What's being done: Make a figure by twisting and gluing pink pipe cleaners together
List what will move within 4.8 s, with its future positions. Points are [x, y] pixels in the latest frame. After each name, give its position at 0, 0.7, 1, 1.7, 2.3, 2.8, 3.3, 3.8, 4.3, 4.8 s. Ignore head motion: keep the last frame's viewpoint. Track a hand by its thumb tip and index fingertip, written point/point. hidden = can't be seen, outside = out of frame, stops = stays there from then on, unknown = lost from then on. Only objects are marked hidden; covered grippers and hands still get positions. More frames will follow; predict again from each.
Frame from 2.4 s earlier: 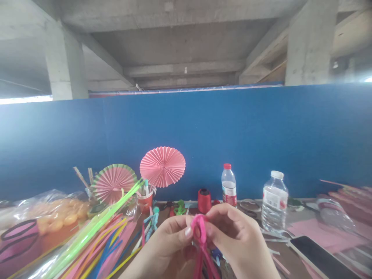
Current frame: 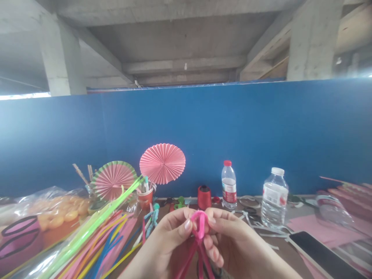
pink pipe cleaner figure: [200, 232] [202, 233] [201, 233] [202, 231] [202, 229] [200, 236] [199, 239] [200, 240] stops
left hand: [196, 221]/[202, 223] [197, 222]/[196, 225] [199, 223]/[195, 229] [196, 219]/[195, 223] [202, 228]/[205, 233] [199, 221]/[200, 224] [201, 226]/[199, 231] [203, 224]/[202, 229] [202, 226]/[202, 230] [202, 229]/[202, 233]
right hand: [205, 214]/[207, 228] [201, 221]/[200, 215] [199, 223]/[197, 217] [213, 210]/[209, 207] [213, 221]/[208, 221] [204, 220]/[203, 224] [208, 231]/[202, 228] [204, 229]/[205, 229] [201, 229]/[206, 228] [204, 233]/[206, 232]

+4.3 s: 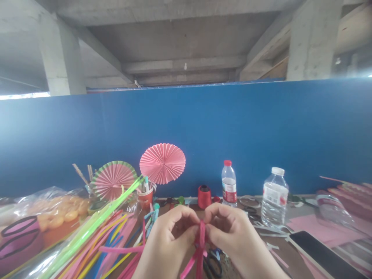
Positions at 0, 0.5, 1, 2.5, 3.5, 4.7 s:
pink pipe cleaner figure: [202, 242] [203, 242] [197, 243] [199, 230] [198, 232] [192, 236]
left hand: [202, 226]/[202, 230] [203, 229]/[202, 233] [204, 224]/[195, 225] [201, 229]/[202, 221] [192, 210]/[195, 211] [187, 227]/[188, 223]
right hand: [202, 228]/[206, 228] [204, 233]/[206, 232] [200, 231]/[199, 230] [205, 219]/[204, 225] [202, 215]/[200, 223] [199, 220]/[199, 221]

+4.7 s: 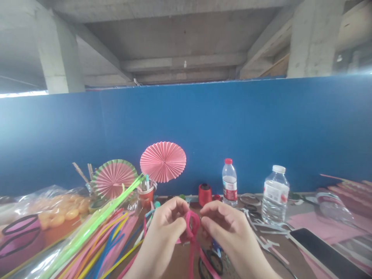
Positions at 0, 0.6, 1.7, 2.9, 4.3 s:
pink pipe cleaner figure: [194, 234] [191, 230] [196, 233] [196, 232] [200, 244]
left hand: [189, 225]/[190, 221] [188, 221]/[188, 224] [197, 234]/[195, 218] [197, 232]/[195, 214] [197, 231]/[193, 221]
right hand: [201, 218]/[201, 219] [196, 221]/[197, 234] [200, 219]/[200, 229] [199, 215]/[199, 228] [205, 218]/[219, 245]

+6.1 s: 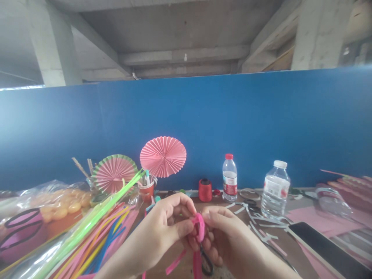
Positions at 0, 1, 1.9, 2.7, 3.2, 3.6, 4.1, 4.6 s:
pink pipe cleaner figure: [200, 232] [200, 229] [206, 205] [198, 216] [198, 221] stops
left hand: [202, 221]/[197, 220] [201, 217]/[196, 216] [180, 215]/[185, 216] [200, 203]/[200, 212] [197, 205]/[197, 220] [198, 208]/[195, 222] [200, 210]/[197, 221] [195, 212]/[190, 221]
right hand: [201, 213]/[205, 226] [203, 207]/[204, 221] [211, 194]/[211, 205] [203, 202]/[207, 214] [203, 201]/[204, 216] [200, 203]/[206, 220] [199, 204]/[205, 219] [200, 209]/[209, 223]

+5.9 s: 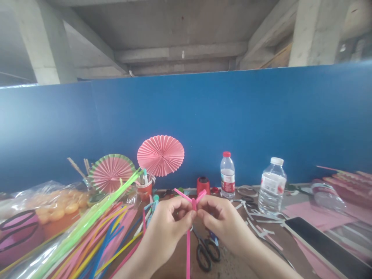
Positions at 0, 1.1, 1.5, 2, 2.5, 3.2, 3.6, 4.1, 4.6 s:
pink pipe cleaner figure: [194, 205] [200, 196] [197, 198] [196, 201] [196, 199] [193, 199] stops
left hand: [194, 213]/[194, 223] [192, 217]/[196, 221] [193, 226]/[201, 226] [187, 224]/[202, 221] [194, 221]/[204, 218] [193, 217]/[205, 208] [195, 219]/[206, 208] [194, 220]/[207, 209] [197, 222]/[209, 208]
right hand: [201, 215]/[200, 221] [205, 217]/[202, 224] [209, 215]/[208, 211] [204, 206]/[207, 208] [206, 205]/[207, 203] [199, 224]/[204, 205] [204, 219]/[204, 207] [205, 222]/[208, 202] [206, 219]/[210, 204]

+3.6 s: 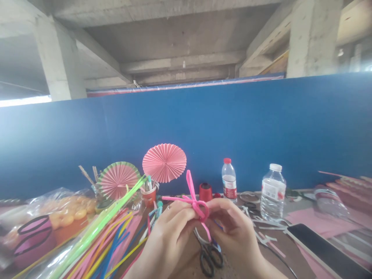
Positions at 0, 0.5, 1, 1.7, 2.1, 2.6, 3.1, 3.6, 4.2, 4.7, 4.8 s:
left hand: [197, 222]/[207, 211] [197, 222]/[208, 212] [199, 225]/[210, 211] [195, 224]/[208, 213] [195, 224]/[210, 214] [198, 225]/[211, 218] [195, 230]/[208, 228] [201, 230]/[201, 215] [188, 222]/[193, 216] [192, 225]/[202, 216] [193, 225]/[203, 217]
right hand: [205, 222]/[205, 211] [206, 224]/[209, 206] [207, 222]/[211, 208] [209, 219]/[211, 208] [208, 219]/[210, 207] [207, 221]/[205, 201] [206, 231]/[202, 213] [207, 232]/[208, 209] [201, 241]/[203, 223] [200, 244]/[203, 225] [199, 243]/[203, 226]

